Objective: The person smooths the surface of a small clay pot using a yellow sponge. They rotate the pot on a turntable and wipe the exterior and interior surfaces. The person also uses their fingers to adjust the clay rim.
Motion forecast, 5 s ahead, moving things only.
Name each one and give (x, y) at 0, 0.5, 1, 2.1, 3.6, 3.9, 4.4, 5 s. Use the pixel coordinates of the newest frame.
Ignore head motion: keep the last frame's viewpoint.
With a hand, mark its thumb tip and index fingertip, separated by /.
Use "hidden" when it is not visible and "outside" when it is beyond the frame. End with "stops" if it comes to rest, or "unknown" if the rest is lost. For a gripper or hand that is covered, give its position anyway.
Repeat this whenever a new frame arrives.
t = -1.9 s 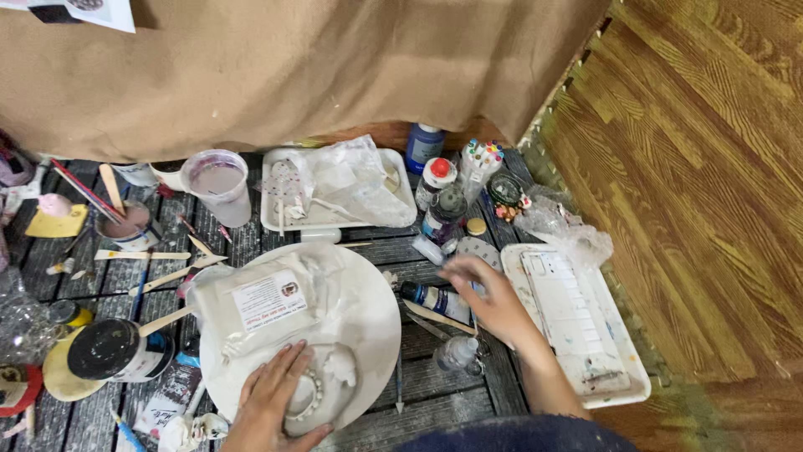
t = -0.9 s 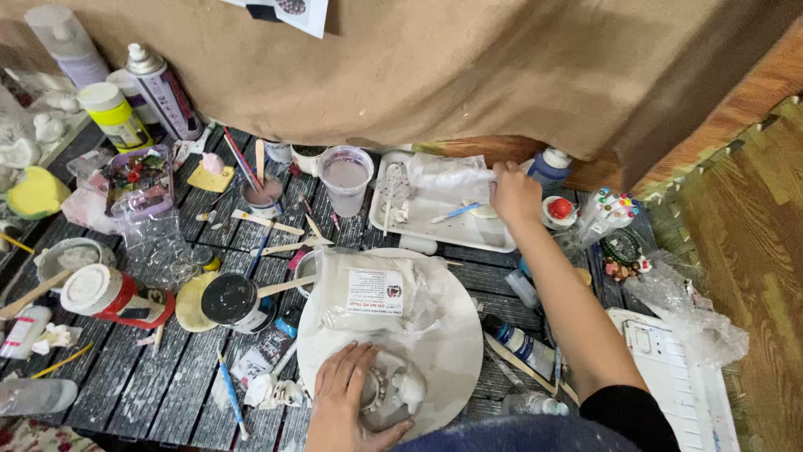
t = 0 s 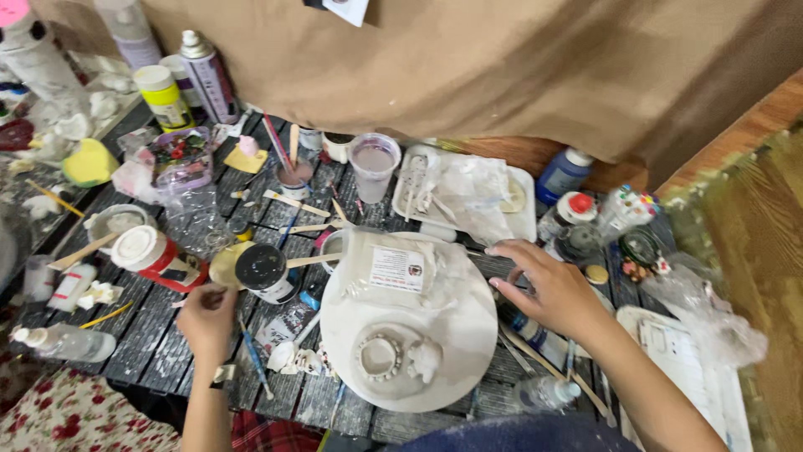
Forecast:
round yellow sponge: (228, 266) (204, 256) (419, 373) (489, 377) (381, 152) (380, 137) (384, 149) (396, 347)
small clay pot on a clay base with figure: (391, 359) (391, 359) hidden (408, 364) (375, 326) (369, 329) (369, 333) (378, 319)
left hand: (230, 290)/(219, 291) (183, 275)/(180, 270) (373, 385)/(365, 350) (440, 388)/(421, 337) (411, 361)/(377, 320) (410, 361)/(376, 328) (414, 363)/(373, 329) (375, 355)/(383, 332)
right hand: (495, 286)/(493, 254) (499, 326)/(495, 295) (445, 384)/(450, 334) (476, 372)/(480, 350) (380, 152)/(382, 150) (381, 145)/(377, 130) (385, 149)/(387, 135) (400, 353)/(396, 350)

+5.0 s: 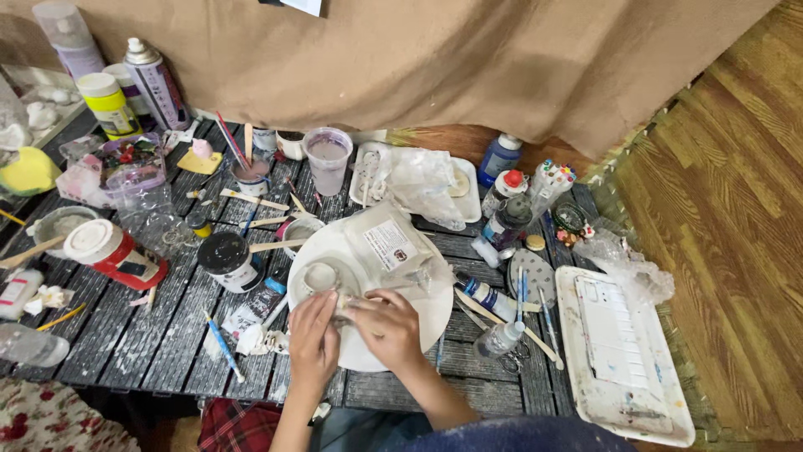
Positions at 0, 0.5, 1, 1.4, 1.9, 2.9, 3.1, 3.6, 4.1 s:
round yellow sponge: (345, 304) (370, 313) (367, 328) (354, 319) (372, 335) (396, 332) (397, 331) (410, 309) (409, 309)
small clay pot on a clay base with figure: (329, 286) (327, 292) (324, 294) (322, 293) (327, 304) (341, 315) (340, 315) (351, 318) (353, 317)
left hand: (329, 320)/(334, 295) (318, 330)/(325, 306) (341, 329)/(327, 310) (343, 329)/(328, 309) (358, 342)/(337, 312) (339, 344)/(304, 316) (340, 341)/(307, 316) (333, 345)/(332, 297) (335, 343)/(335, 301)
right hand: (351, 311)/(346, 307) (358, 311)/(368, 303) (363, 324)/(367, 321) (351, 320)/(350, 305) (374, 340)/(366, 323) (392, 327)/(388, 314) (392, 328)/(389, 314) (406, 307)/(396, 293) (405, 308)/(398, 295)

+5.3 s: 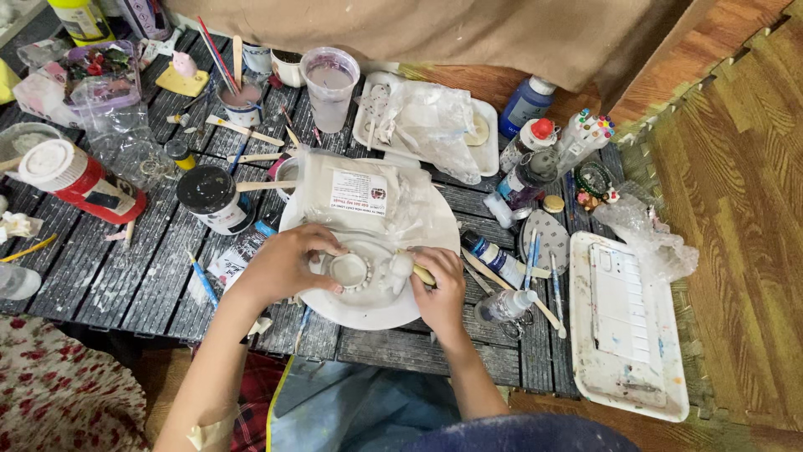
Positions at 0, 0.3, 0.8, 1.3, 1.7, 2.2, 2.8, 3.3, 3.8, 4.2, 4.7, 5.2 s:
round yellow sponge: (423, 274) (421, 273) (422, 275) (423, 275) (422, 276) (420, 276) (421, 281) (441, 267) (381, 292) (395, 290) (394, 298) (413, 298)
small clay pot on a clay base with figure: (361, 272) (359, 272) (361, 272) (364, 271) (363, 272) (362, 272) (361, 268) (353, 269) (350, 259) (354, 264) (354, 263) (343, 255)
left hand: (336, 293)/(342, 255) (330, 295)/(344, 254) (334, 286)/(341, 255) (342, 302)/(342, 272) (337, 290)/(341, 279) (333, 282)/(337, 276) (348, 305)/(343, 271) (368, 318)/(321, 265) (383, 312)/(361, 267) (394, 320)/(368, 269) (388, 329)/(366, 272) (374, 328)/(341, 265)
right hand: (413, 272)/(415, 257) (413, 272)/(414, 256) (414, 272)/(413, 256) (415, 272)/(414, 256) (414, 273)/(414, 258) (414, 274)/(413, 258) (412, 276)/(414, 261) (428, 264)/(439, 256) (382, 298)/(384, 295) (397, 301)/(390, 295) (387, 316)/(381, 307) (402, 294)/(409, 281)

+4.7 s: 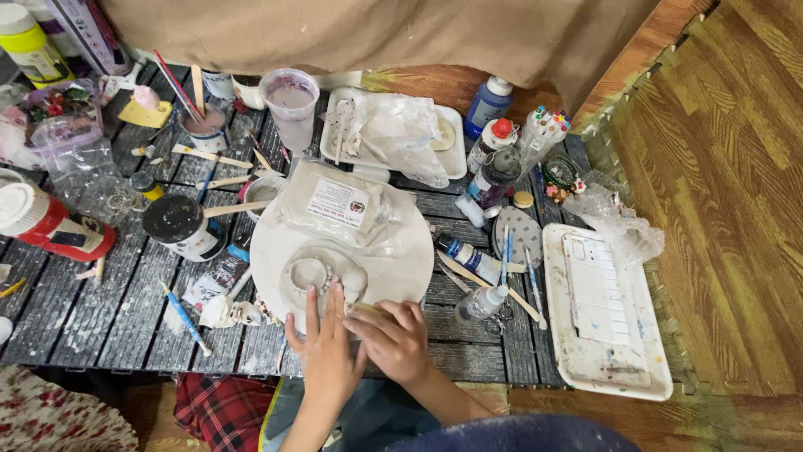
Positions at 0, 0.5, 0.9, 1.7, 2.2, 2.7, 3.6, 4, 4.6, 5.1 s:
round yellow sponge: (365, 310) (383, 309) (324, 304) (354, 307) (359, 313) (362, 329) (352, 336) (390, 320) (400, 311) (406, 302)
small clay pot on a clay base with figure: (322, 280) (310, 273) (303, 262) (301, 261) (308, 273) (313, 279) (322, 286) (338, 291) (360, 291) (368, 285)
left hand: (365, 342)/(336, 287) (348, 343)/(308, 283) (336, 333)/(303, 279) (334, 336)/(303, 283) (357, 341)/(313, 292) (365, 352)/(325, 297) (350, 354)/(330, 314) (368, 350)/(351, 320) (350, 348)/(322, 317) (361, 351)/(335, 322)
right hand: (360, 329)/(352, 321) (373, 306)/(377, 292) (332, 311)/(321, 296) (345, 305)/(350, 293) (347, 309)/(352, 298) (352, 326)/(353, 313) (350, 336)/(345, 320) (381, 313)/(382, 301) (400, 311)/(394, 292) (407, 302)/(401, 285)

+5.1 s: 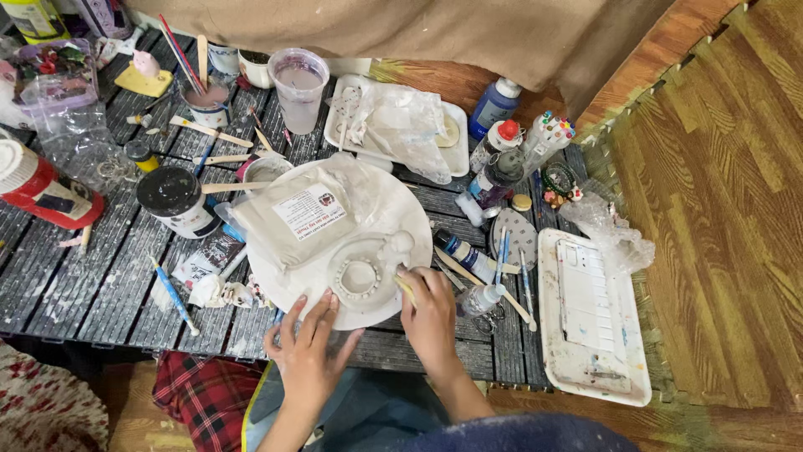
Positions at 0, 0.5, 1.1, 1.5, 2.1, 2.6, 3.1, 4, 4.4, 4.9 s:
round yellow sponge: (405, 289) (379, 313) (408, 305) (408, 293) (407, 306) (390, 313) (403, 305) (413, 277) (429, 274) (412, 273)
left hand: (357, 335)/(333, 304) (363, 331)/(340, 301) (368, 331)/(347, 299) stops
right hand: (406, 289)/(402, 272) (382, 319)/(378, 299) (401, 301)/(405, 286) (398, 287)/(400, 280) (395, 301)/(395, 294) (379, 305)/(389, 301) (392, 300)/(396, 290) (403, 269)/(411, 262) (418, 266)/(426, 261) (407, 268)/(411, 257)

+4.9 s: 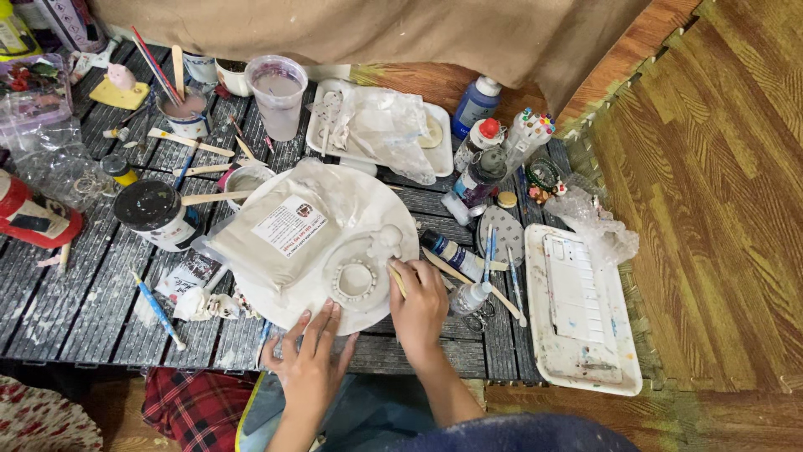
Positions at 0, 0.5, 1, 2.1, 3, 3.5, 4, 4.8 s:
round yellow sponge: (397, 279) (392, 275) (437, 290) (394, 290) (381, 278) (442, 278) (379, 236) (387, 236)
small clay pot on a clay base with figure: (363, 271) (361, 271) (357, 275) (354, 275) (291, 266) (291, 266) (368, 246) (370, 249)
left hand: (351, 336)/(334, 308) (350, 336)/(335, 309) (344, 342)/(327, 311) (329, 348)/(322, 321) (297, 348)/(280, 314) (324, 358)/(316, 328) (359, 359)/(362, 324) (359, 361)/(359, 326)
right hand: (391, 273)/(395, 263) (388, 271)/(388, 259) (424, 276)/(428, 269) (390, 284)/(390, 269) (369, 276)/(371, 263) (438, 270)/(454, 251) (374, 236)/(369, 224) (378, 238)/(384, 224)

